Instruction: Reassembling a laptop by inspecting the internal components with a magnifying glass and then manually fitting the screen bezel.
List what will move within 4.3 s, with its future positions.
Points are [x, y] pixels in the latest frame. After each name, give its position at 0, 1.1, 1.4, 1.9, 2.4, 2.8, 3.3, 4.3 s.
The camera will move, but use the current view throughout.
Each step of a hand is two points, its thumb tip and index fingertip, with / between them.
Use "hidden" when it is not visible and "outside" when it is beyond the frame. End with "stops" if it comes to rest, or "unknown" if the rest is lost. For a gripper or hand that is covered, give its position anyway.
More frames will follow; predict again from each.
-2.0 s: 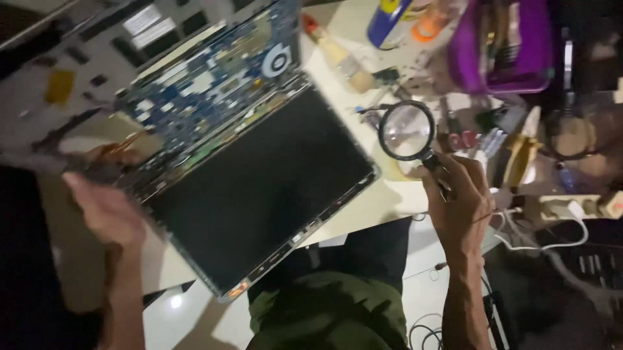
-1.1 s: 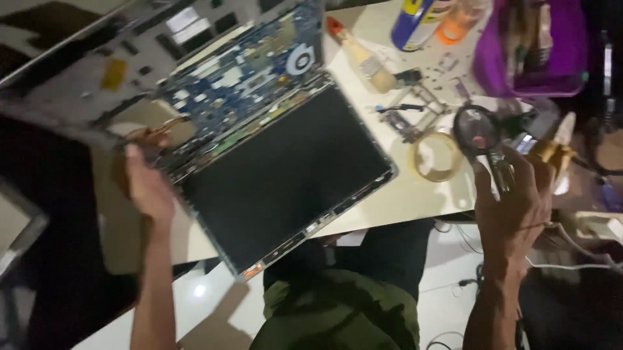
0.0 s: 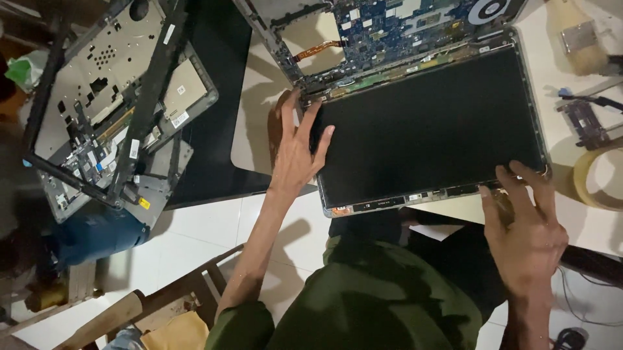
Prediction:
open laptop with exposed motherboard: [404, 78] [403, 77] [404, 74] [399, 78] [406, 80] [409, 83] [436, 78] [434, 83]
amber-handled screwdriver: [502, 202] [417, 97] [350, 62] [327, 65] [323, 65] [314, 74] [326, 65] [342, 54]
left hand: [331, 126]/[322, 103] [316, 116]/[302, 99] [302, 106]/[301, 99] [319, 100]/[322, 89] [323, 101]/[325, 94] [321, 106]/[320, 95] [299, 107]/[333, 100] [304, 100]/[333, 75]
right hand: [486, 192]/[501, 175] [386, 98]/[390, 90] [331, 73]/[341, 74] [315, 78]/[326, 64] [314, 79]/[329, 74] [307, 85]/[312, 70] [322, 87]/[330, 51] [333, 67]/[339, 48]

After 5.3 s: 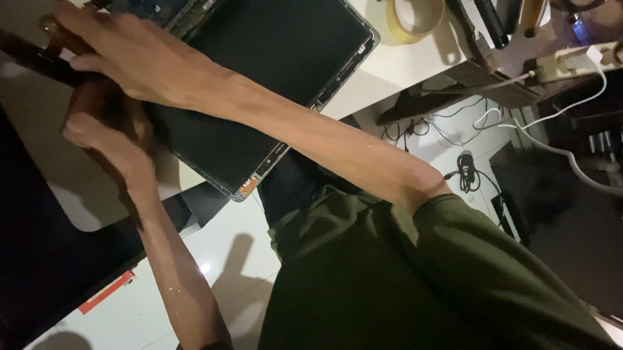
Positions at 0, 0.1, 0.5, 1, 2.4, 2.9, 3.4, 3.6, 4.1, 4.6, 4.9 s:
open laptop with exposed motherboard: [214, 44] [217, 41] [221, 42] [212, 45] [189, 4] [189, 17] [182, 21] stops
amber-handled screwdriver: [64, 39] [64, 31] [64, 32] [46, 49] [361, 16] [355, 56] [358, 56] [356, 56] [356, 57] [356, 58] [353, 63]
left hand: [71, 119]/[94, 89] [78, 123]/[111, 73] [87, 125]/[131, 80] [73, 143]/[105, 86] [139, 85]/[132, 78] [118, 96]/[120, 101] [116, 98]/[113, 90] [116, 95]/[109, 91] [118, 99]/[112, 95] [119, 99]/[113, 97] [108, 85]/[107, 84]
right hand: [75, 58]/[48, 24] [75, 55]/[49, 16] [80, 58]/[52, 14] [67, 68]/[38, 23] [355, 19]/outside [359, 56]/[360, 16] [354, 44]/[358, 13] [352, 45]/[358, 14] [352, 46]/[357, 15] [355, 50]/[357, 12] [343, 49]/[345, 26]

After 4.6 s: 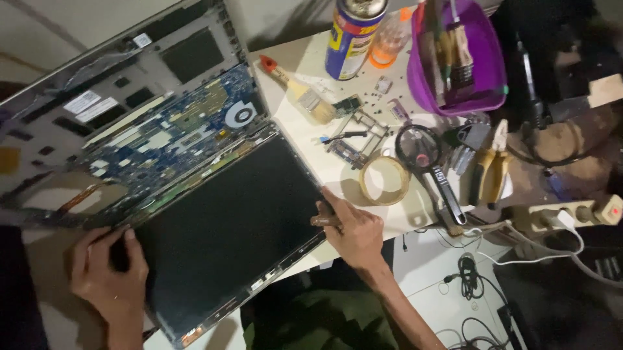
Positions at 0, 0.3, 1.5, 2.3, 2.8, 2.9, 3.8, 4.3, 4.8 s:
left hand: [125, 234]/[120, 235] [114, 238]/[112, 240] [289, 220]/[248, 180] [214, 234]/[171, 204] [246, 234]/[178, 219] [300, 235]/[256, 195] [330, 327]/[322, 272] [130, 314]/[118, 292] [91, 276]/[75, 257]
right hand: [325, 212]/[326, 188] [313, 213]/[315, 197] [320, 205]/[321, 188] [320, 206]/[320, 189] [322, 210]/[318, 188] [325, 214]/[317, 188] [330, 205]/[317, 187] [323, 217]/[308, 190] [315, 211]/[318, 195]

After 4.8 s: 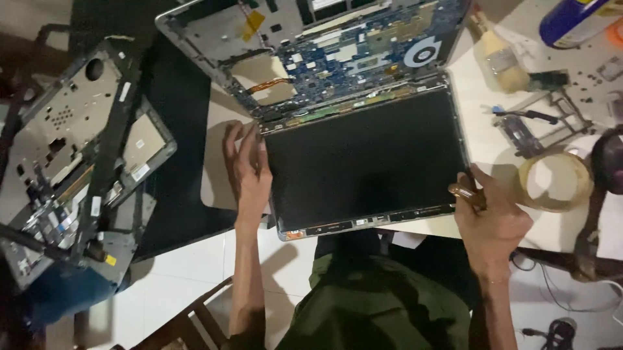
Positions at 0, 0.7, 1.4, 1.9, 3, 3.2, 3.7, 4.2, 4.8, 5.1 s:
amber-handled screwdriver: [466, 193] [521, 202] [512, 243] [498, 229] [454, 191] [456, 191] [449, 189] [447, 185] [445, 183] [444, 180]
left hand: [262, 146]/[258, 127] [336, 184]/[322, 142] [454, 234]/[455, 208] [479, 211]/[484, 217] [436, 176]/[439, 179] [441, 177]/[441, 181] [431, 178]/[426, 175] [428, 175]/[422, 171] [414, 176]/[407, 176] [415, 176]/[413, 173]
right hand: [465, 181]/[478, 167] [512, 177]/[509, 167] [523, 245]/[514, 229] [479, 224]/[490, 215] [447, 190]/[450, 178] [448, 192]/[449, 181] [443, 189]/[441, 176] [429, 187]/[435, 170] [430, 185]/[435, 167] [431, 187]/[438, 165]

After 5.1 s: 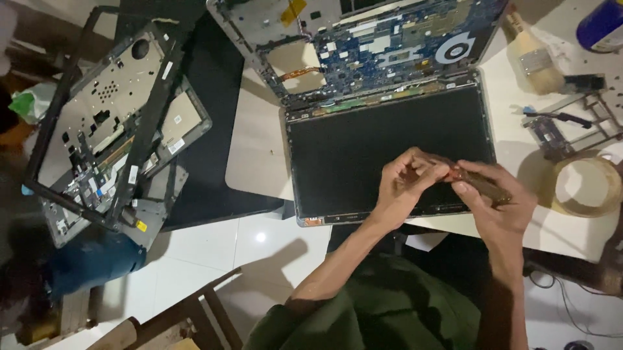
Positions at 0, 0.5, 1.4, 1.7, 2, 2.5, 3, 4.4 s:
amber-handled screwdriver: [471, 180] [472, 184] [477, 183] [461, 179] [458, 179] [458, 173] [457, 198] [506, 159]
left hand: [441, 173]/[440, 170] [449, 175]/[449, 170] [467, 174]/[457, 180] [449, 164]/[445, 175] [440, 163]/[441, 167] [441, 156]/[441, 170] [390, 94]/[404, 111] [435, 155]/[443, 151]
right hand: [455, 187]/[465, 165] [455, 187]/[468, 176] [455, 189]/[473, 167] [447, 180]/[455, 166] [448, 181]/[455, 168] [453, 174]/[454, 162] [447, 186]/[438, 172] [515, 155]/[500, 149]

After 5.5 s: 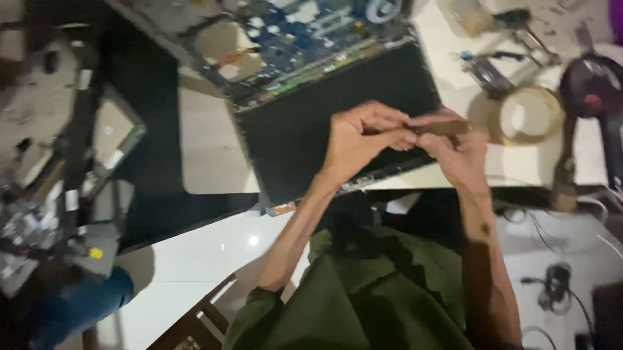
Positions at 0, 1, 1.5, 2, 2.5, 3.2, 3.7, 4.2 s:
amber-handled screwdriver: [433, 129] [513, 175] [511, 180] [505, 179] [511, 182] [505, 174] [510, 186] [408, 225]
left hand: [408, 134]/[405, 119] [418, 141]/[445, 136] [426, 144]/[441, 138] [431, 153]/[444, 137] [427, 161]/[446, 134] [424, 159]/[445, 135] [423, 152]/[443, 135] [412, 137]/[428, 136]
right hand: [417, 137]/[415, 125] [483, 173]/[496, 164] [478, 175]/[495, 169] [472, 171]/[484, 158] [474, 174]/[492, 166] [475, 167]/[490, 159] [487, 169]/[500, 163] [384, 211]/[398, 207]

